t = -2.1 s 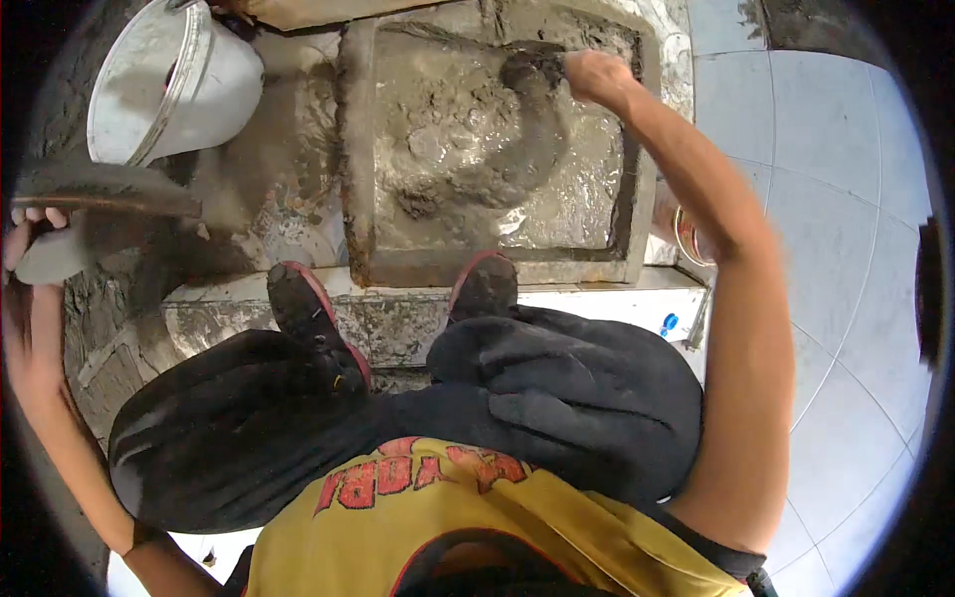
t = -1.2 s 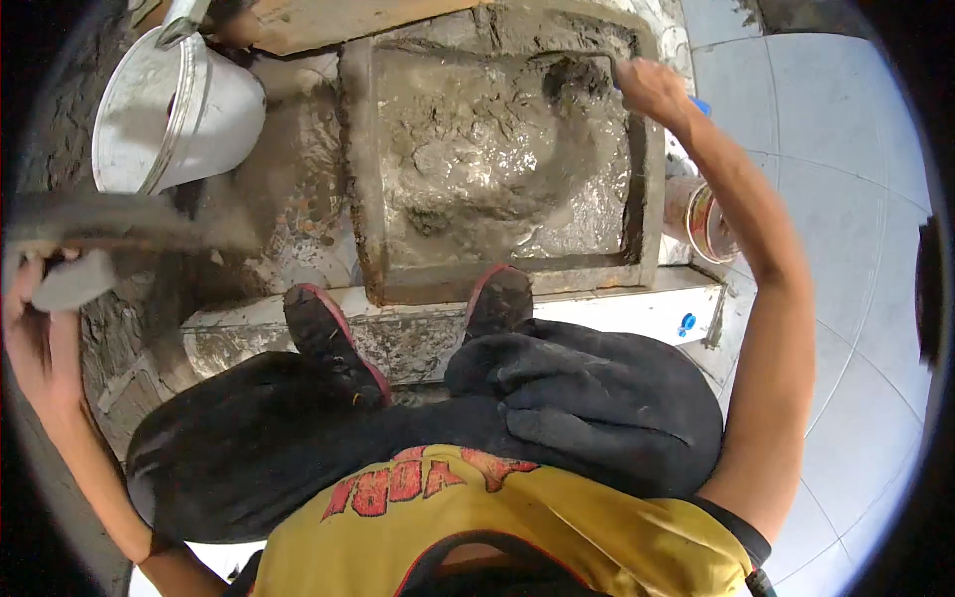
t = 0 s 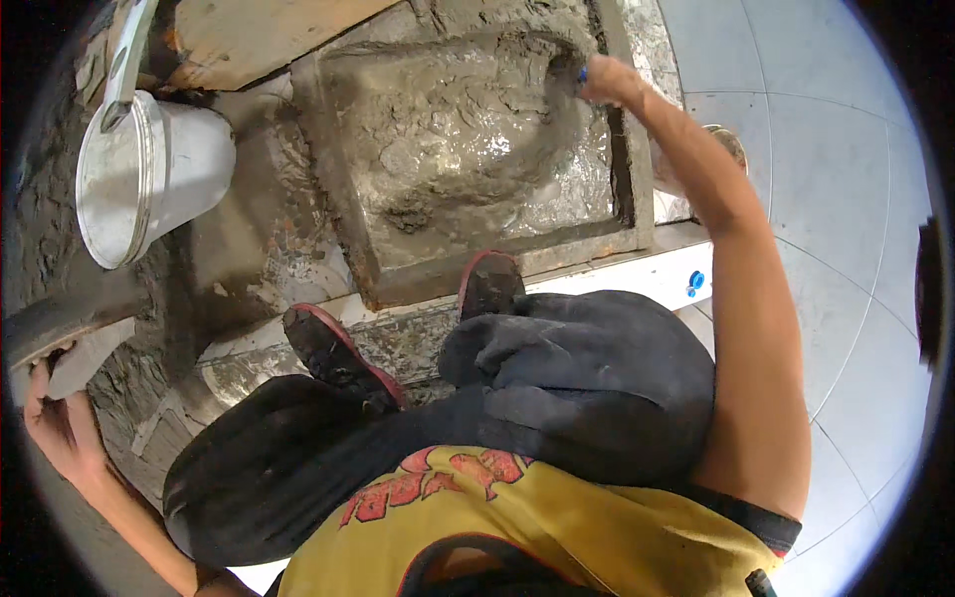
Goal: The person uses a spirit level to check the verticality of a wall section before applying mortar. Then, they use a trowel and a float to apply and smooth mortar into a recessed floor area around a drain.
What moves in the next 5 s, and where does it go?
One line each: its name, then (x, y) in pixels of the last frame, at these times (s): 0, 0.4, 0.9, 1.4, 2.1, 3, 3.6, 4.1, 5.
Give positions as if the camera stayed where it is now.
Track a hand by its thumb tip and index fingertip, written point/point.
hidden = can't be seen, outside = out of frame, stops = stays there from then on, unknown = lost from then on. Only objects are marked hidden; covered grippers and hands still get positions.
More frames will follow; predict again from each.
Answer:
blue-handled trowel: (577, 69) (578, 136) (609, 116) (578, 147) (555, 204) (544, 146) (547, 156) (613, 167) (608, 123)
plastering float with grey handle: (75, 325) (89, 290) (79, 297) (70, 290) (65, 279) (64, 271) (73, 288) (79, 296) (99, 267)
left hand: (48, 368)/(47, 345) (63, 340)/(57, 329) (59, 338)/(58, 318) (42, 330)/(39, 306) (41, 318)/(44, 293) (46, 308)/(52, 285) (49, 328)/(54, 310) (45, 339)/(51, 329) (64, 326)/(54, 298)
right hand: (594, 90)/(600, 86) (589, 164)/(594, 156) (608, 139)/(621, 133) (578, 172)/(585, 170) (544, 188)/(533, 193) (534, 131)/(527, 135) (529, 155)/(526, 162) (598, 172)/(603, 188) (600, 149)/(620, 134)

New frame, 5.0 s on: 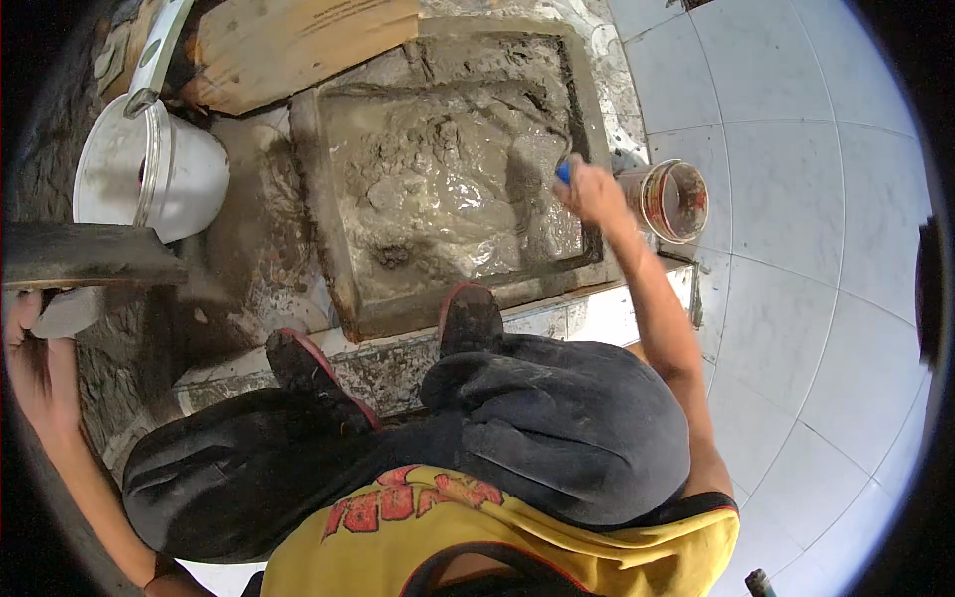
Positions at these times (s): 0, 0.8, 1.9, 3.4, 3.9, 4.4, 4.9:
blue-handled trowel: (563, 160) (538, 190) (531, 167) (552, 139) (502, 192) (498, 212) (589, 114)
plastering float with grey handle: (87, 266) (93, 278) (63, 258) (49, 284) (74, 282) (90, 250) (86, 258)
left hand: (47, 316)/(40, 285) (50, 321)/(43, 289) (59, 295)/(58, 294) (38, 316)/(41, 303) (38, 327)/(38, 320) (46, 301)/(48, 287) (48, 297)/(47, 276)
right hand: (556, 183)/(574, 169) (536, 212)/(552, 205) (519, 185)/(534, 185) (537, 150)/(545, 160) (491, 211)/(511, 209) (500, 238)/(514, 224) (605, 147)/(607, 132)

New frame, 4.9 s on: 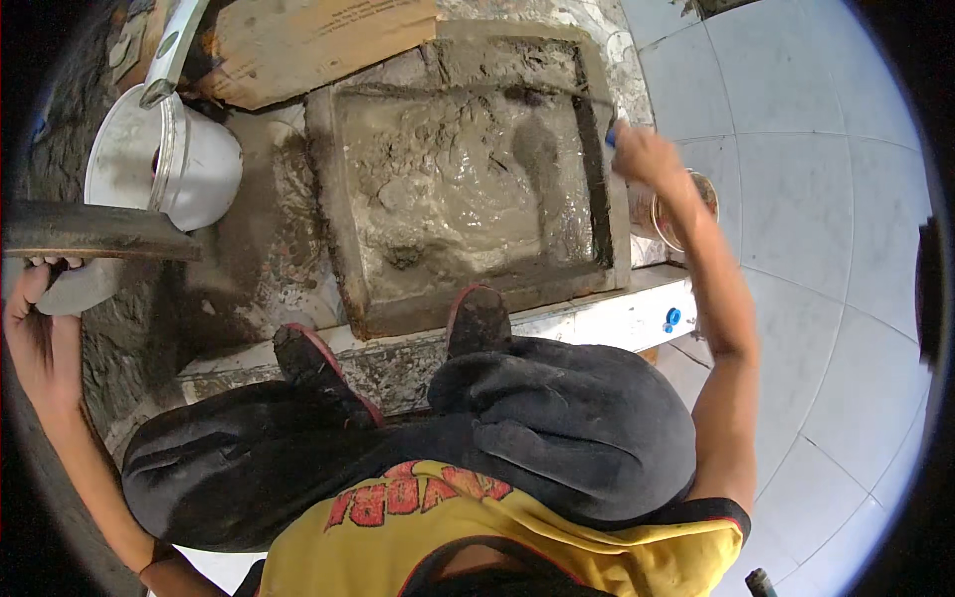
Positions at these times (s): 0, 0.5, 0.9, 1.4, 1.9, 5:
blue-handled trowel: (609, 119) (550, 143) (591, 107) (556, 164) (569, 122) (571, 185)
plastering float with grey handle: (95, 243) (86, 235) (67, 269) (71, 223) (57, 237) hidden
left hand: (55, 280)/(55, 259) (50, 269)/(55, 263) (52, 303)/(54, 295) (59, 263)/(57, 255) (44, 280)/(43, 272) unknown
right hand: (624, 153)/(627, 138) (551, 172)/(559, 163) (590, 146)/(595, 140) (549, 186)/(560, 181) (548, 129)/(553, 138) (569, 190)/(590, 201)

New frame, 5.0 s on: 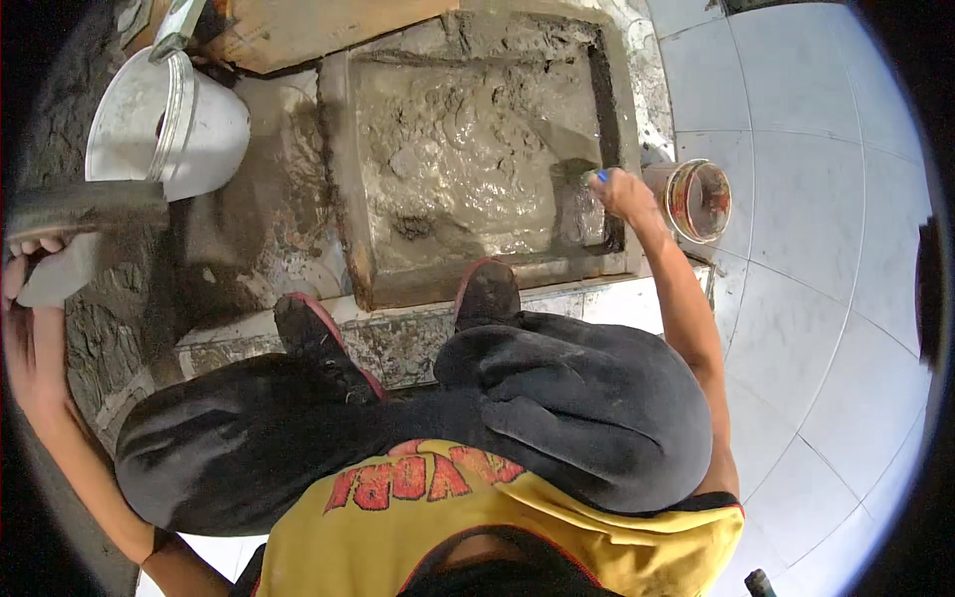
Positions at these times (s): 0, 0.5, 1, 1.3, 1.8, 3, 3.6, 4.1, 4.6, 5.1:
blue-handled trowel: (591, 164) (549, 139) (538, 155) (596, 120) (592, 160) (548, 163) (552, 158) (549, 144) (508, 140) (551, 131)
plastering float with grey handle: hidden (65, 227) (108, 161) (103, 166) (93, 204) (114, 168) (102, 173) (87, 194) (96, 174) (83, 226)
right hand: (589, 169)/(608, 182) (563, 157)/(590, 164) (552, 178)/(566, 166) (598, 147)/(612, 140) (592, 191)/(605, 185) (540, 159)/(559, 187) (556, 170)/(578, 178) (553, 164)/(581, 172) (514, 161)/(536, 158) (557, 151)/(578, 157)

